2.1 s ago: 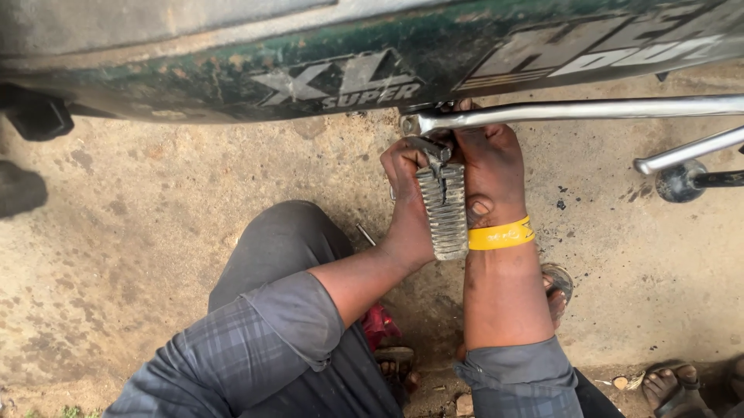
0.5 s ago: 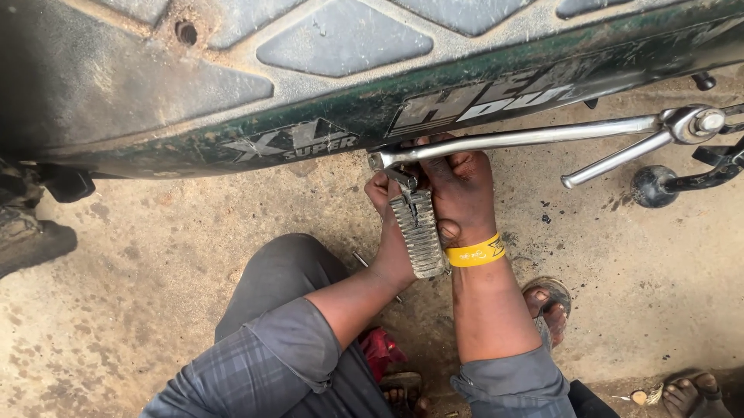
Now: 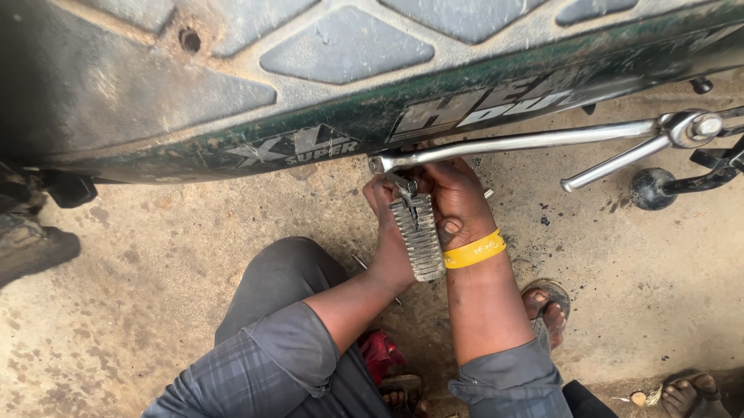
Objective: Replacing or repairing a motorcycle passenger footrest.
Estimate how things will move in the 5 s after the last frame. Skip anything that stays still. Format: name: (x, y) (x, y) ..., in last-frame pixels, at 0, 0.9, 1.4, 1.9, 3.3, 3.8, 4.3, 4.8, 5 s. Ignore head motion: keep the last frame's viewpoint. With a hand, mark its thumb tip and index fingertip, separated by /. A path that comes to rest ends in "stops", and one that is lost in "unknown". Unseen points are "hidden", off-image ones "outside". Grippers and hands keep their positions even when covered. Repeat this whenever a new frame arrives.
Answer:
left hand: (459, 222)/(393, 167) (329, 326)/(310, 295) (314, 346)/(296, 317) (316, 337)/(295, 311) (318, 333)/(302, 306) (319, 331)/(301, 305) (317, 330)/(301, 305) (320, 327)/(302, 303) (321, 321)/(305, 300)
right hand: (429, 156)/(419, 146) (401, 155)/(396, 148) (398, 172)/(398, 163) (397, 177)/(396, 171) (424, 162)/(406, 164) (416, 162)/(397, 165) (421, 159)/(406, 160) (431, 160)/(397, 168) (410, 238)/(414, 224)

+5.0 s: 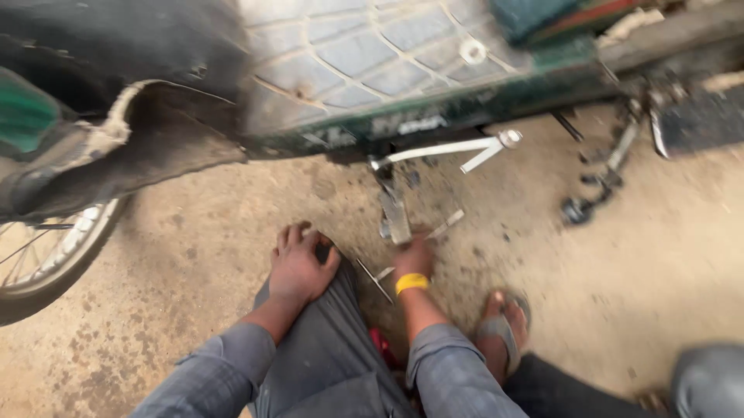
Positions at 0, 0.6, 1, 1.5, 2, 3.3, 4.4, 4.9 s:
T-handle socket wrench: (428, 238) (432, 255) (474, 242) (401, 247) (391, 242) (394, 236) stops
left hand: (334, 254)/(325, 244) (342, 260)/(330, 249) (399, 240)/(419, 243) (388, 195)/(392, 189) (385, 185)/(389, 175) (388, 180)/(393, 181) (385, 173)/(388, 180) (377, 166)/(386, 162)
right hand: (403, 240)/(407, 231) (381, 288)/(389, 275) (429, 278)/(439, 289) (397, 298)/(408, 268) (387, 278)/(398, 252) (399, 268)/(404, 251) (418, 294)/(430, 286) (426, 293)/(419, 294)

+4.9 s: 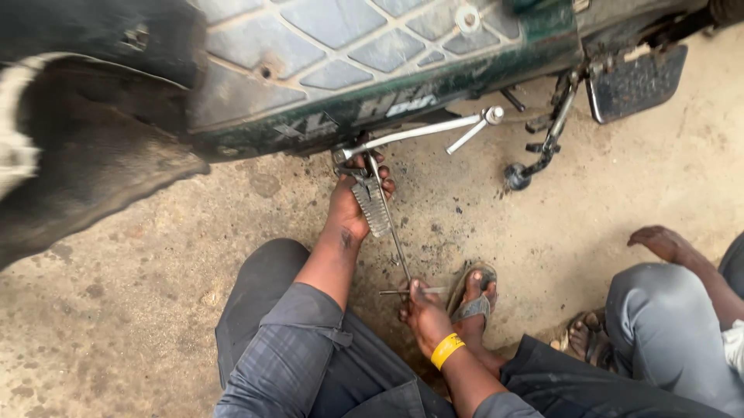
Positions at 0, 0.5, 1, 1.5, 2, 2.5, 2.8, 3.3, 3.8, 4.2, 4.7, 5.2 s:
T-handle socket wrench: (392, 230) (392, 241) (403, 247) stops
small metal bolt: hidden hidden (385, 168) (387, 167) (390, 168) (395, 157) (400, 156) (408, 156) (389, 163) (390, 163) hidden hidden
left hand: (359, 157)/(367, 151) (371, 168)/(369, 160) (375, 166)/(379, 159) (379, 174)/(388, 170) (378, 172)/(381, 169) (378, 184)/(376, 163) (328, 176)/(339, 173) (365, 170)/(365, 166) (368, 170)/(375, 172) (367, 170)/(373, 167) stops
right hand: (419, 281)/(411, 283) (415, 287)/(404, 291) (403, 202)/(409, 172) (392, 179)/(394, 161) (393, 177)/(394, 161) (398, 163)/(396, 151) (406, 161)/(399, 148) (410, 163)/(404, 145) (392, 167)/(393, 160) (394, 163)/(398, 161) (392, 158)/(394, 155) (389, 158)/(383, 154)

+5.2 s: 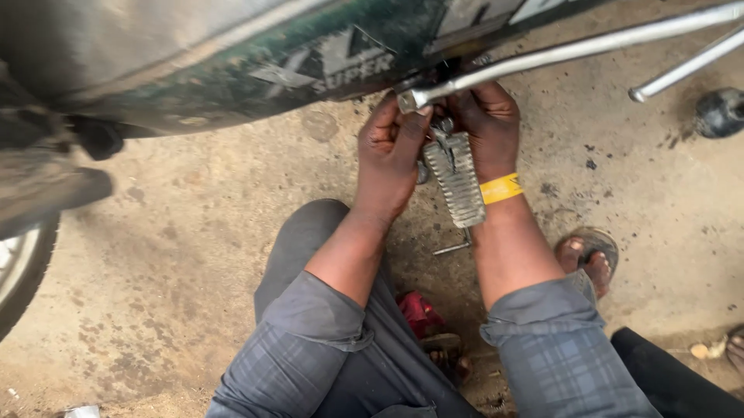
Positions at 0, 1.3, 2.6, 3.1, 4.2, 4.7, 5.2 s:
left hand: (425, 112)/(431, 102) (429, 104)/(442, 95) (431, 114)/(436, 93) (428, 111)/(439, 102) (386, 100)/(397, 102) stops
right hand: (458, 87)/(449, 79) (463, 80)/(466, 75) (455, 84)/(471, 80) (466, 81)/(458, 84) (459, 89)/(464, 79) (459, 86)/(449, 88) (465, 87)/(445, 90)

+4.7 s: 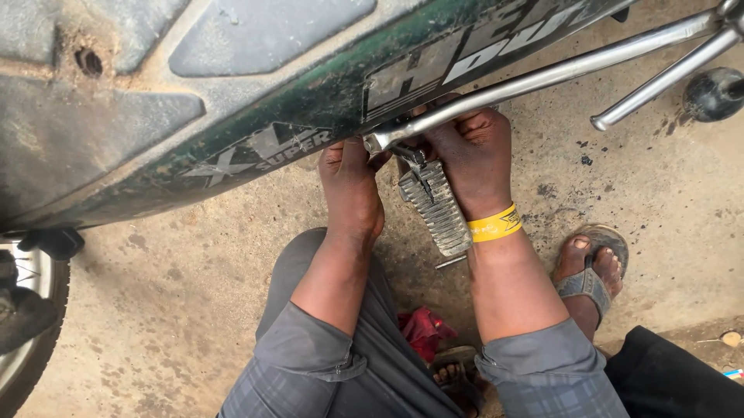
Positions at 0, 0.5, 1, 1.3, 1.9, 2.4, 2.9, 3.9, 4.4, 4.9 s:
T-handle socket wrench: (451, 261) (451, 261) (451, 261) (451, 261) (451, 261) (443, 247) (432, 232) (441, 229) (457, 237) (457, 237)
left hand: (355, 130)/(370, 124) (356, 132)/(370, 126) (352, 135)/(366, 132) (350, 138)/(365, 135) (347, 151)/(360, 150) (372, 132)/(388, 141) (399, 117)/(405, 117) (397, 110)/(399, 108) (404, 101)/(407, 99) (408, 104)/(414, 100)
right hand: (423, 112)/(414, 114) (431, 110)/(412, 115) (407, 127)/(402, 127) (410, 117)/(402, 116) (444, 139)/(440, 151) (445, 207)/(456, 196) (446, 250)/(462, 236) (450, 231)/(459, 225) (472, 163)/(465, 157) (484, 49)/(440, 67)

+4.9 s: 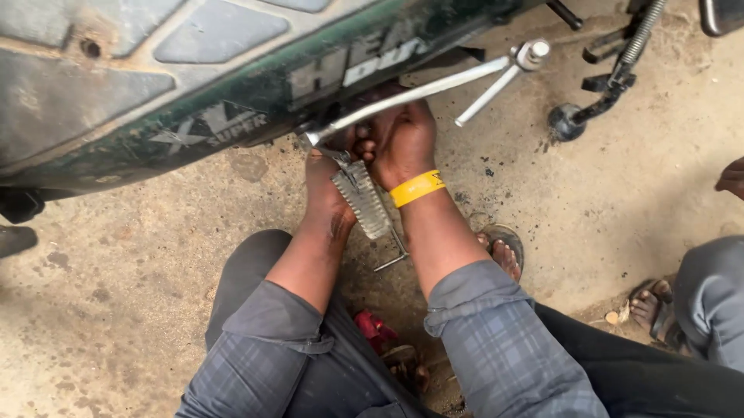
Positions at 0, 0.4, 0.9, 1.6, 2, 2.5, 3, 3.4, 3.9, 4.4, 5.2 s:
left hand: (347, 127)/(352, 124) (355, 129)/(362, 125) (348, 125)/(355, 123) (356, 133)/(361, 121) (345, 135)/(354, 123) (347, 138)/(353, 131) (337, 133)/(349, 126) (343, 140)/(357, 135) (334, 143)/(342, 136) (334, 144)/(352, 141) (311, 152)/(325, 149)
right hand: (404, 85)/(371, 98) (414, 84)/(379, 97) (412, 83)/(372, 102) (407, 87)/(376, 83) (410, 74)/(372, 70) (428, 73)/(400, 82) (418, 72)/(385, 88) (432, 78)/(385, 79) (410, 92)/(386, 87) (347, 136)/(359, 117) (354, 129)/(359, 134)

